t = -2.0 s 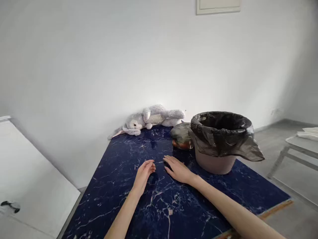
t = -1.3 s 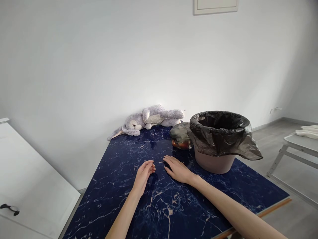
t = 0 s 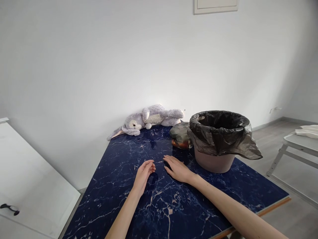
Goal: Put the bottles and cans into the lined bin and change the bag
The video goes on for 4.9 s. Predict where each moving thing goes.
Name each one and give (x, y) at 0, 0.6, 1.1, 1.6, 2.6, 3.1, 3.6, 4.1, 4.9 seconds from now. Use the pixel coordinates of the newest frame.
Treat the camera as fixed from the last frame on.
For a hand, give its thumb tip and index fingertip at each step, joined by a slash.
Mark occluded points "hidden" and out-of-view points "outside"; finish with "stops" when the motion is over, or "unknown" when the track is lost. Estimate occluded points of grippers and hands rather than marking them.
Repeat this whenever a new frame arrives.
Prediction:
black plastic bag: (181, 134) (181, 134) (181, 134) (179, 133) (158, 151) (153, 154) (153, 154) (153, 153) (151, 156)
left hand: (153, 162)/(154, 161) (153, 162)/(154, 162) (153, 162)/(154, 162) (153, 162)/(154, 162) (162, 169)/(163, 162) (155, 175)/(159, 169) (157, 168)/(154, 168) (148, 167)/(147, 165) (127, 162)/(128, 157)
right hand: (165, 167)/(162, 159) (166, 167)/(162, 159) (166, 168)/(162, 159) (184, 145)/(177, 133) (174, 145)/(171, 144) (167, 167)/(160, 159) (169, 156)/(168, 156) (167, 162)/(166, 158) (179, 150)/(179, 145)

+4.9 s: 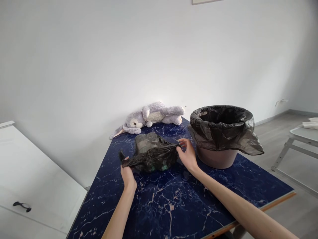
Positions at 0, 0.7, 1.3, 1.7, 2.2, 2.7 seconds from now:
black plastic bag: (152, 154) (151, 159) (152, 160) (153, 164) (150, 166) (151, 167)
clear plastic bottle with teal cap: hidden (150, 170) (147, 172) (130, 172) (93, 175) (93, 175)
left hand: (128, 160)/(129, 155) (122, 161)/(124, 156) (153, 172)/(143, 163) (121, 174)/(116, 173) (87, 159)/(78, 164) (87, 159)/(71, 162)
right hand: (179, 147)/(179, 142) (172, 159)/(166, 154) (169, 166)/(163, 156) stops

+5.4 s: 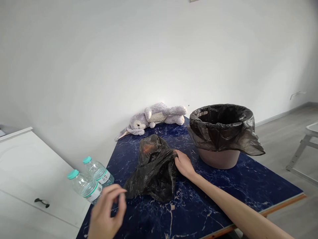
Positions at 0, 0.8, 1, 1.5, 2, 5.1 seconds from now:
black plastic bag: (154, 170) (159, 174) (159, 175) (163, 170) (157, 174) hidden
orange soda can: hidden hidden hidden (157, 174) hidden (87, 217)
left hand: (120, 194)/(120, 190) (162, 165)/(162, 154) (163, 166)/(163, 154) (157, 182)/(148, 165) unknown
right hand: (176, 157)/(170, 153) (169, 159)/(167, 164) (169, 158)/(168, 163) (175, 152)/(174, 155) (173, 155)/(172, 158) unknown

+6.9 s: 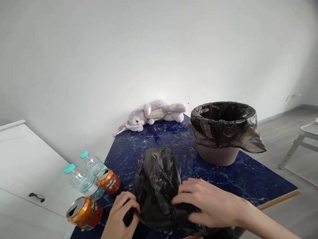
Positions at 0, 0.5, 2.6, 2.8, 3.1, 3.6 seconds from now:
black plastic bag: (159, 189) (165, 199) (171, 203) (169, 196) (170, 179) (163, 180)
left hand: (136, 209)/(138, 215) (141, 220)/(148, 201) unknown
right hand: (187, 214)/(171, 207) (173, 188)/(167, 173) (218, 225)/(200, 189) (217, 207)/(206, 193) (207, 172)/(206, 177) (197, 175)/(194, 165)

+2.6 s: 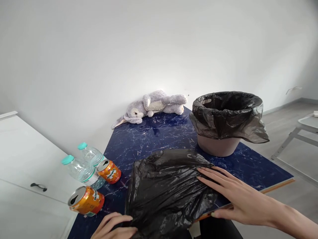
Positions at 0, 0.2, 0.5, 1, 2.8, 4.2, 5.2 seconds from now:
black plastic bag: (170, 191) (168, 184) (169, 169) (162, 170) (172, 167) (180, 174) (173, 165)
right hand: (214, 210)/(198, 177) (215, 194)/(204, 182) (206, 162)/(204, 167) (196, 164)/(193, 155) (192, 155)/(192, 162) (183, 182)/(186, 190) (167, 181)/(164, 165)

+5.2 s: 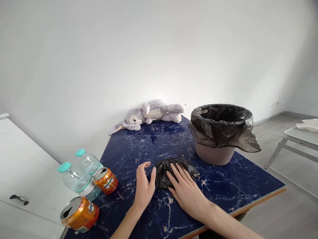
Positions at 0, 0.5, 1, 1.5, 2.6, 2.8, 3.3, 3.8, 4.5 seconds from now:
black plastic bag: (174, 173) (176, 152) (182, 134) stops
left hand: (154, 169)/(151, 163) (149, 166)/(148, 165) (152, 168)/(153, 169) (156, 162)/(157, 163) stops
right hand: (168, 189)/(165, 173) (161, 173)/(165, 161) (173, 147)/(172, 142) (166, 155)/(162, 151) stops

